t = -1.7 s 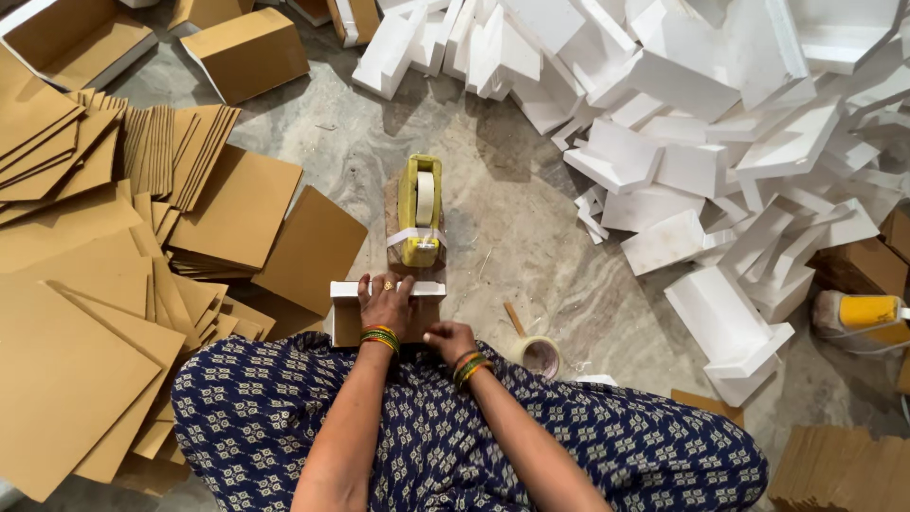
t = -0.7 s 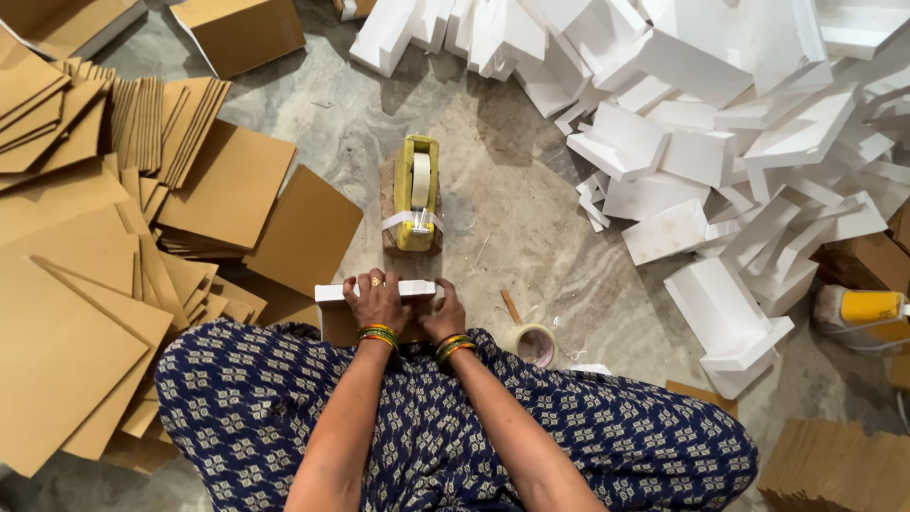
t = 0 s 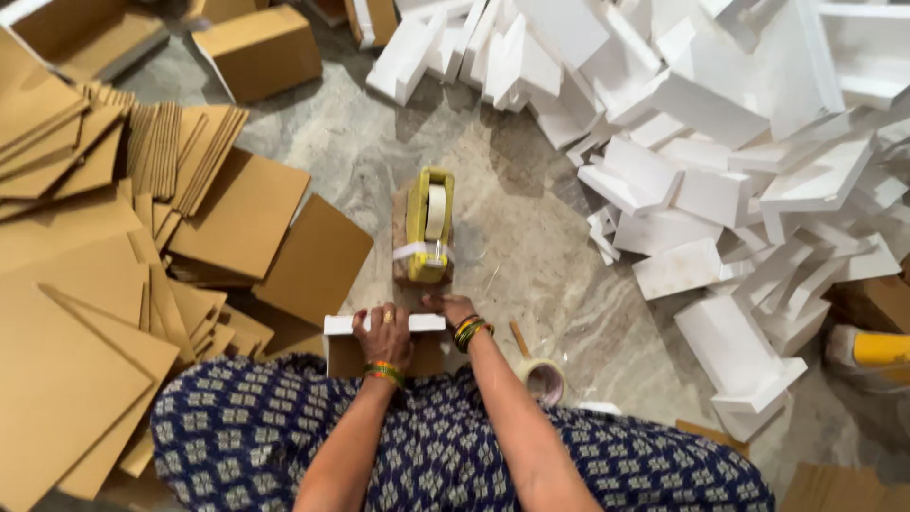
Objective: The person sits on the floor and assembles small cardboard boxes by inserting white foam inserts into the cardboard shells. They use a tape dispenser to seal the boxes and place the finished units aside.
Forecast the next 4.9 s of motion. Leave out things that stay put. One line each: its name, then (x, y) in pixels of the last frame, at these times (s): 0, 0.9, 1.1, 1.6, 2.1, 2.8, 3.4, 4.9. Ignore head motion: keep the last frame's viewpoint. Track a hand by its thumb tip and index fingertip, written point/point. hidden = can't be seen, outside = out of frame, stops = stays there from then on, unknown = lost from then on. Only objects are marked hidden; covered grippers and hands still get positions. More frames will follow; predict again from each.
cardboard-covered foam corner piece: (385, 343) (410, 327) (403, 332) (423, 330) (432, 319) (446, 324) (455, 325) (448, 331)
left hand: (404, 333)/(404, 311) (445, 334)/(442, 319) (434, 328)/(429, 303) (391, 313)/(397, 293) (390, 279)/(392, 264) (403, 313)/(404, 288) (403, 313)/(408, 287) (409, 324)/(406, 303)
right hand: (424, 294)/(425, 296) (454, 300)/(454, 296) (484, 309)/(468, 284) (449, 328)/(452, 309) (474, 323)/(469, 299) (449, 287)/(466, 261) (421, 354)/(422, 346) (434, 280)/(439, 278)

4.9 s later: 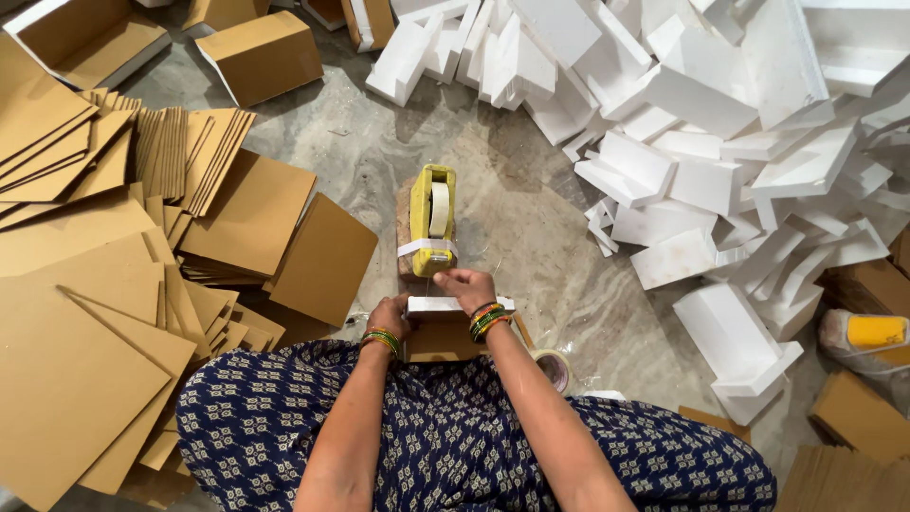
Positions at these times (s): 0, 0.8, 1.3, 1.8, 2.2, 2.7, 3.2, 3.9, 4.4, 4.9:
cardboard-covered foam corner piece: (455, 327) (461, 329) (486, 338) (458, 322) (466, 301) (406, 332) stops
left hand: (416, 322)/(413, 302) (431, 316)/(444, 307) (453, 328)/(461, 317) (437, 309)/(442, 277) (448, 299)/(441, 268) (441, 318)/(435, 306) (433, 322)/(432, 307) (442, 318)/(430, 302) (446, 320)/(433, 300) (440, 314)/(438, 299)
right hand: (440, 277)/(444, 275) (455, 312)/(462, 302) (472, 311)/(463, 298) (458, 312)/(464, 281) (495, 289)/(503, 266) (453, 243)/(449, 244) (455, 340)/(451, 331) (446, 331)/(457, 325) (442, 269)/(444, 271) (439, 305)/(447, 308)

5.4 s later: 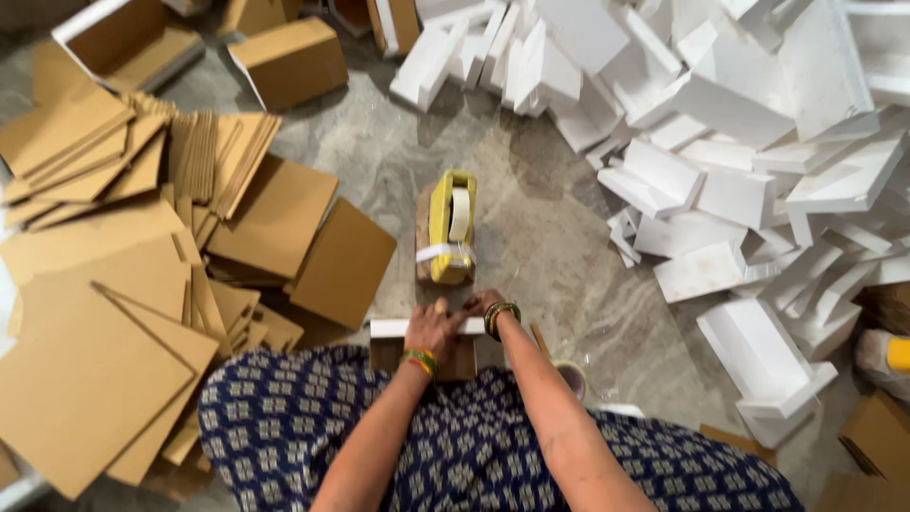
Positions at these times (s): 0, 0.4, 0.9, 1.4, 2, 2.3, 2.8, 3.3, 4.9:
cardboard-covered foam corner piece: (424, 347) (428, 346) (476, 342) (471, 338) (478, 336) (474, 339) (472, 341) (468, 342) (348, 2)
left hand: (449, 329)/(465, 309) (453, 333)/(450, 307) (431, 323)/(441, 299) (433, 327)/(441, 304) (428, 325)/(437, 301) (434, 331)/(435, 303) (430, 331)/(434, 307) (431, 330)/(425, 307) (313, 285)/(293, 277)
right hand: (457, 317)/(459, 308) (472, 344)/(464, 307) (509, 342)/(511, 317) (459, 247)/(460, 248) (438, 345)/(439, 337) (438, 344)/(435, 339) (446, 287)/(452, 286) (444, 300)/(455, 296) (507, 36)/(514, 29)

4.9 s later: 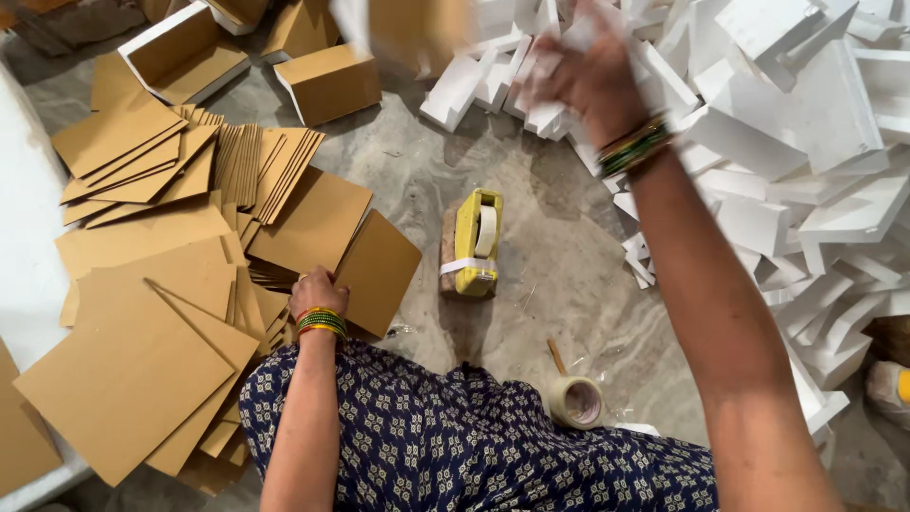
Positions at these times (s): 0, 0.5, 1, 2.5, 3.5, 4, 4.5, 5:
white L-shaped foam insert: (716, 290) (716, 290) (716, 290) (716, 290) (463, 330) stops
small brown cardboard sheet: (374, 272) (376, 265) (391, 262) (373, 309) (472, 354) (460, 345) (462, 355) (464, 358)
left hand: (348, 289)/(330, 281) (337, 278)/(317, 267) (358, 271)/(336, 264) (416, 279)/(443, 287) (448, 328)/(450, 311) (436, 334)/(436, 305) (436, 332)/(439, 307) (430, 327)/(439, 307)
right hand: (557, 64)/(561, 59) (610, 317)/(618, 298) (719, 288)/(774, 266) (464, 361)/(484, 305) (506, 333)/(493, 325) (483, 340)/(484, 311) (492, 327)/(487, 318) (493, 338)/(486, 321)

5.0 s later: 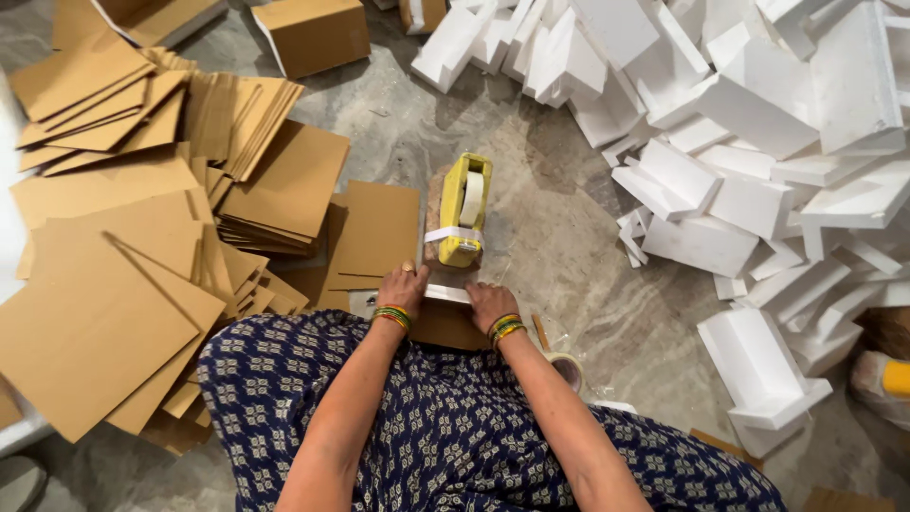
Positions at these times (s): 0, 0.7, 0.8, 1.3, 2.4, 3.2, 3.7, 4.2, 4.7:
white L-shaped foam insert: (446, 297) (449, 280) (451, 283) (448, 334) (468, 279) (453, 277) (450, 285) stops
small brown cardboard sheet: (448, 324) (443, 310) (449, 313) (488, 272) (455, 311) (450, 305) (450, 315) stops
left hand: (413, 291)/(424, 271) (391, 288)/(396, 255) (397, 291)/(398, 257) (423, 298)/(428, 265) (421, 278)/(430, 267) (412, 275)/(418, 254) (404, 275)/(405, 244) (245, 251)/(178, 221) (159, 312)/(89, 292)
right hand: (479, 306)/(473, 288) (475, 303)/(475, 291) (476, 303)/(478, 293) (498, 304)/(507, 286) (495, 316)/(505, 277) (481, 303)/(493, 276) (480, 305)/(486, 285) (476, 310)/(490, 292) (475, 310)/(489, 294)

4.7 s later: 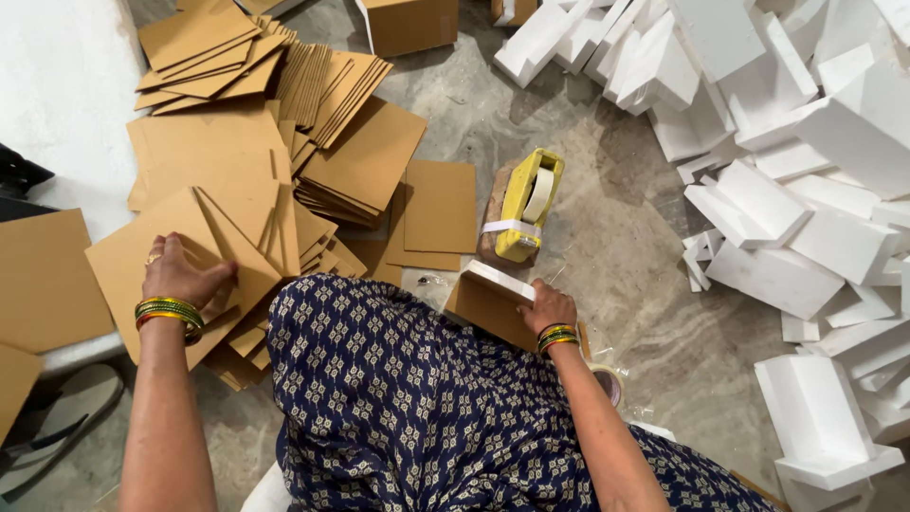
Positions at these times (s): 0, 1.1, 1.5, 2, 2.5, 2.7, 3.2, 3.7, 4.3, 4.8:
white L-shaped foam insert: (500, 282) (522, 294) (510, 308) (507, 308) (494, 292) (500, 280) (492, 278) (495, 276) (511, 284) (502, 279)
small brown cardboard sheet: (491, 310) (534, 320) (515, 338) (504, 339) (492, 320) (494, 305) (489, 301) (492, 302) (506, 313) (502, 308)
large brown cardboard sheet: (159, 279) (530, 267) (522, 273) (522, 280) (494, 280) (500, 268) (491, 270) (495, 266) (512, 274) (500, 270)
left hand: (231, 268)/(175, 241) (467, 299)/(484, 267) (472, 308)/(489, 263) (482, 310)/(491, 269) (457, 293)/(464, 270) (468, 269)/(468, 253) (463, 251)/(465, 245) (474, 257)/(469, 243) (492, 281)/(502, 268) (491, 284)/(504, 266)
right hand: (518, 310)/(535, 295) (560, 331)/(571, 293) (541, 344)/(548, 307) (524, 342)/(535, 312) (538, 307)/(532, 280) (530, 296)/(526, 272) (529, 284)/(520, 268) (515, 282)/(520, 273) (534, 305)/(543, 273) (543, 259)/(549, 242)

